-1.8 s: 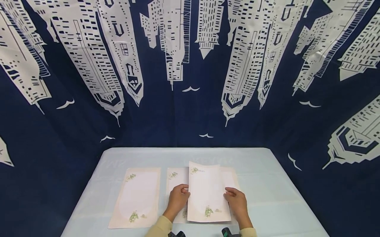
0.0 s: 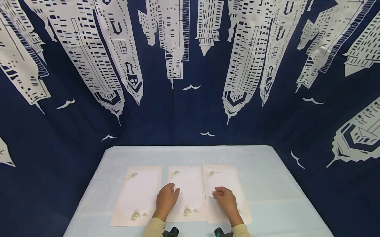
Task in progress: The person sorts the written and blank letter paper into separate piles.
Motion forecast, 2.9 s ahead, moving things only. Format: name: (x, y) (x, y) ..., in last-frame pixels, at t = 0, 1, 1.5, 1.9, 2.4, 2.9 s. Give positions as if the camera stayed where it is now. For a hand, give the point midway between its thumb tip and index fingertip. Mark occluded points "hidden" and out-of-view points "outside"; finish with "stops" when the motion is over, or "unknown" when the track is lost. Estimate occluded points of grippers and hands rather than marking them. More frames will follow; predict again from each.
blank floral letter paper: (186, 192) (186, 192) (185, 193) (183, 190) (161, 188) (143, 191)
left hand: (181, 187) (172, 189) (172, 190) (168, 190) (144, 191) (124, 195)
right hand: (219, 191) (209, 190) (206, 191) (205, 188) (184, 183) (166, 186)

